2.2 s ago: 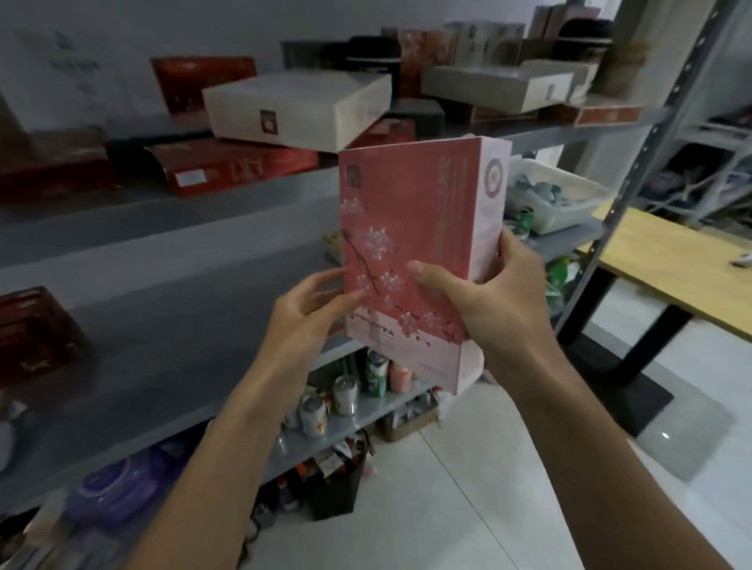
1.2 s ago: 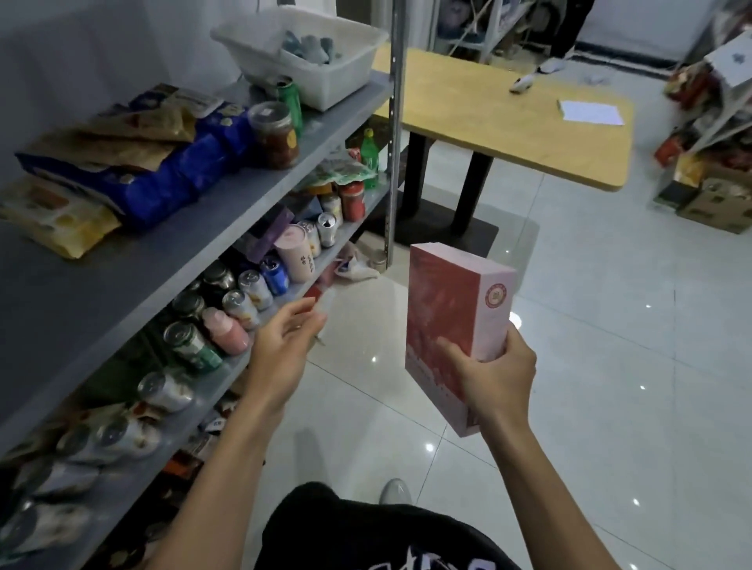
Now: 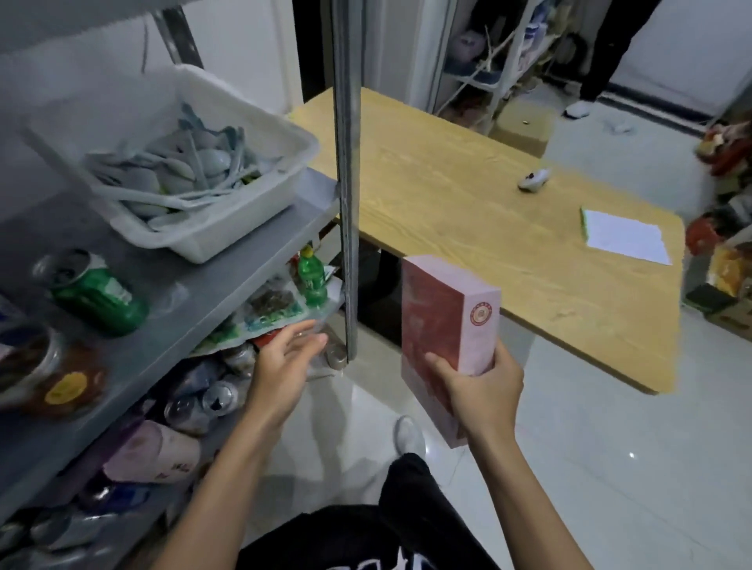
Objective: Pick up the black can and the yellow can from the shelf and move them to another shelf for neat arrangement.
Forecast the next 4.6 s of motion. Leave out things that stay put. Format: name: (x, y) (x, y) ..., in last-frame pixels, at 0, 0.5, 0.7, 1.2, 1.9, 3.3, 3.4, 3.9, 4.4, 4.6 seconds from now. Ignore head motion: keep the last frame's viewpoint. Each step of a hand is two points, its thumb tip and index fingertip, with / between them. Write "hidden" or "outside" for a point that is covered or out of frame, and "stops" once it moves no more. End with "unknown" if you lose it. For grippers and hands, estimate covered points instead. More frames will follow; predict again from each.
pink blossom-print box: (447, 343) (442, 127) outside hidden hidden outside outside outside outside outside
left hand: (322, 336)/(321, 322) (369, 177)/(332, 147) (365, 75)/(303, 2) outside outside outside outside outside outside outside
right hand: (427, 355)/(456, 340) (415, 192)/(436, 156) (415, 91)/(436, 40) outside outside outside outside outside outside outside

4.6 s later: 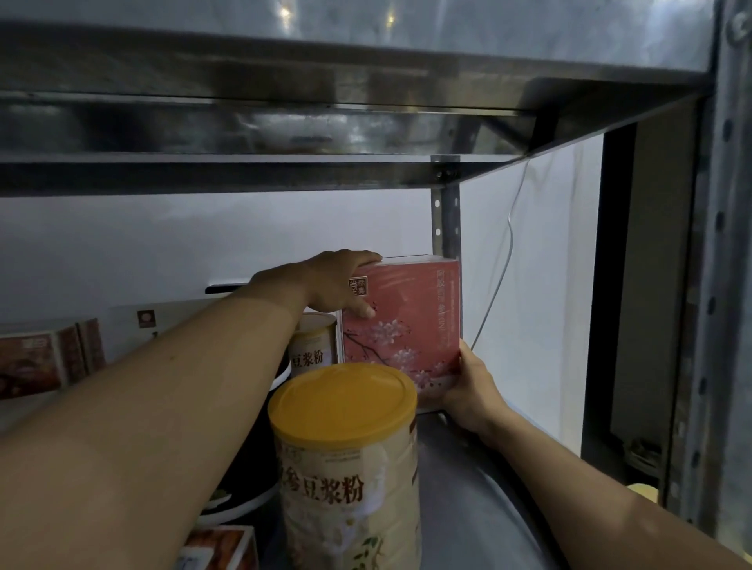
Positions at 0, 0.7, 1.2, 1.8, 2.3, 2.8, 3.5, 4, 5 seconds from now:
black can with white bands: (250, 476) (250, 476) (250, 476) (250, 476) (250, 476) (177, 470) (134, 496) hidden hidden
yellow-lidded soy milk powder can: (348, 472) (348, 472) (348, 472) (348, 472) (348, 472) (351, 483) (465, 487) hidden hidden
left hand: (376, 314)/(380, 255) (378, 313)/(380, 254) (382, 303)/(381, 251) (355, 307)/(344, 246) (286, 342)/(260, 297) (262, 436)/(222, 343) (272, 410)/(155, 276) unknown
right hand: (405, 405)/(427, 343) (405, 407)/(427, 347) (404, 405)/(427, 346) (398, 379)/(438, 337) (430, 373)/(458, 351) (280, 547)/(370, 410) (377, 567)/(495, 393) unknown

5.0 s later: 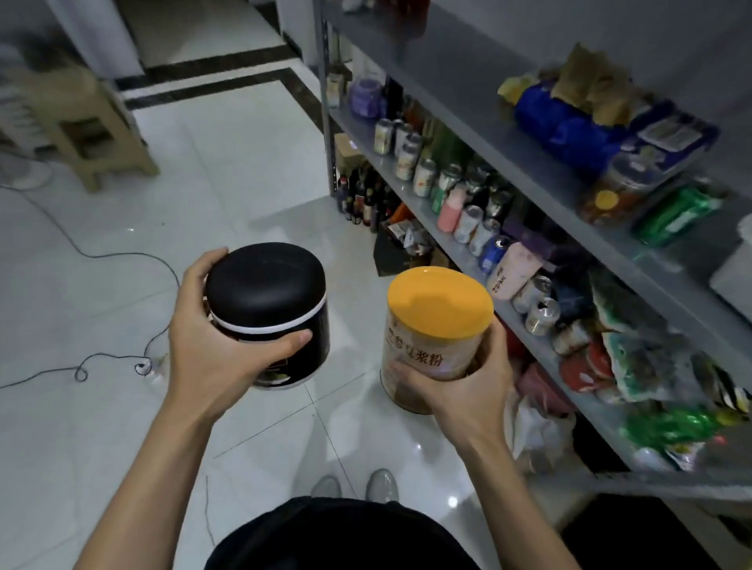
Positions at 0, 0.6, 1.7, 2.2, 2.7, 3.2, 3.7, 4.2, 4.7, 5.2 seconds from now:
black can with white bands: (270, 311) (250, 206) (222, 12) outside outside outside outside outside outside outside
yellow-lidded soy milk powder can: (435, 337) (380, 227) (300, 31) outside outside outside outside outside outside outside
left hand: (306, 340)/(234, 247) (279, 215)/(224, 163) (236, 14)/outside outside outside outside outside outside outside outside
right hand: (393, 370)/(460, 303) (346, 236)/(399, 195) (279, 32)/(311, 8) outside outside outside outside outside outside outside

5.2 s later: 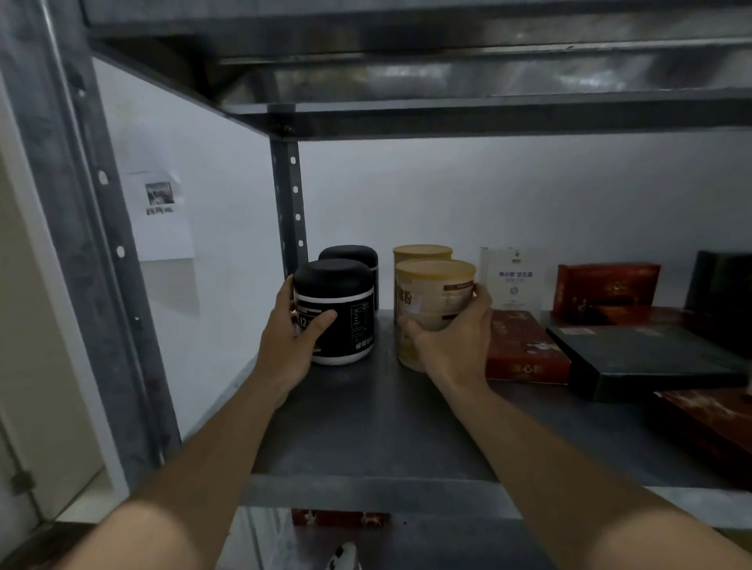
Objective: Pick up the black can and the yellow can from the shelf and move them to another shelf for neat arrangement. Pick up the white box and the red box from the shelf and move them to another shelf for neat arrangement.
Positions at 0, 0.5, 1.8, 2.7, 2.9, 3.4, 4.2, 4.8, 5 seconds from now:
black can with white bands: (334, 311) (336, 307) (338, 309) (336, 310) (335, 310) (331, 335) hidden hidden hidden
yellow-lidded soy milk powder can: (434, 314) (431, 311) (430, 311) (429, 312) (430, 314) (434, 337) hidden hidden hidden
left hand: (334, 308)/(302, 270) (329, 303)/(296, 267) (343, 310)/(305, 267) (334, 318)/(307, 280) (330, 326)/(314, 303) (384, 412)/(377, 373) outside unknown
right hand: (399, 316)/(471, 281) (407, 320)/(465, 281) (406, 319)/(461, 282) (409, 320)/(455, 288) (423, 321)/(453, 299) (506, 449)/(539, 401) unknown

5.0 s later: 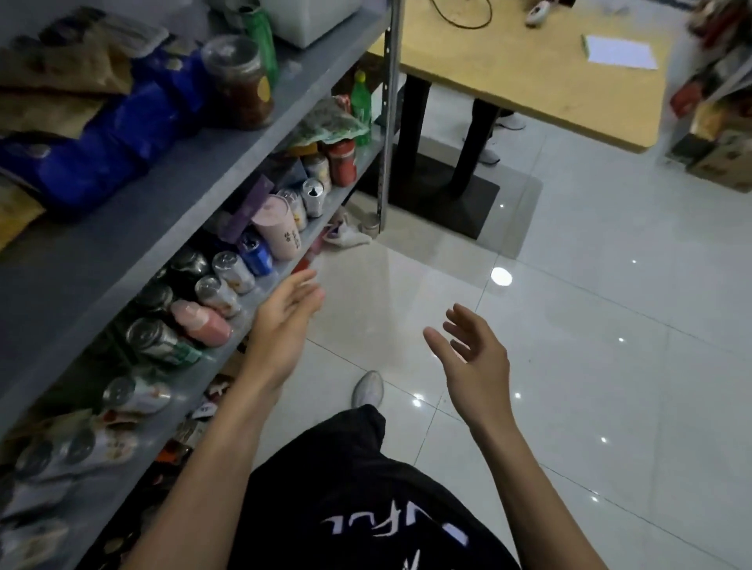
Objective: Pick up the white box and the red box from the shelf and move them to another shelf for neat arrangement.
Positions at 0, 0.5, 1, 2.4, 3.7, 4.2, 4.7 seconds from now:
left hand: (320, 288)/(321, 268) (369, 112)/(366, 96) (374, 53)/(356, 42) outside outside outside unknown
right hand: (426, 328)/(450, 301) (441, 143)/(455, 132) (420, 26)/(417, 18) outside outside outside outside

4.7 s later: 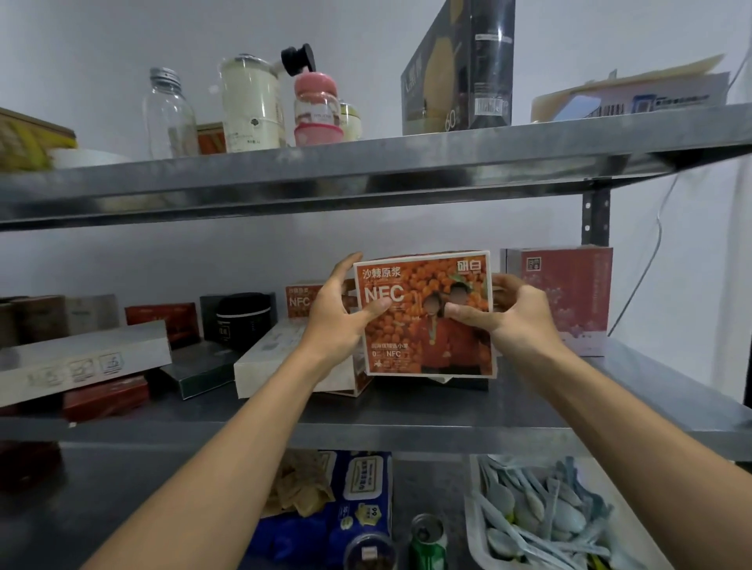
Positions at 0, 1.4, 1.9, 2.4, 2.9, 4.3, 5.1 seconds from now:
orange-red NFC juice box: (425, 315) (321, 264) (304, 274) (305, 293) (306, 300) (307, 304) (294, 302)
left hand: (388, 295)/(363, 251) (317, 349)/(327, 329) (309, 343)/(326, 331) (304, 337)/(315, 328) (297, 332)/(310, 324) (292, 331)/(308, 325) (298, 332)/(304, 324)
right hand: (445, 302)/(470, 278) (330, 259)/(354, 242) (313, 270)/(330, 254) (324, 298)/(331, 283) (322, 307)/(335, 296) (336, 303)/(356, 299) (324, 304)/(355, 298)

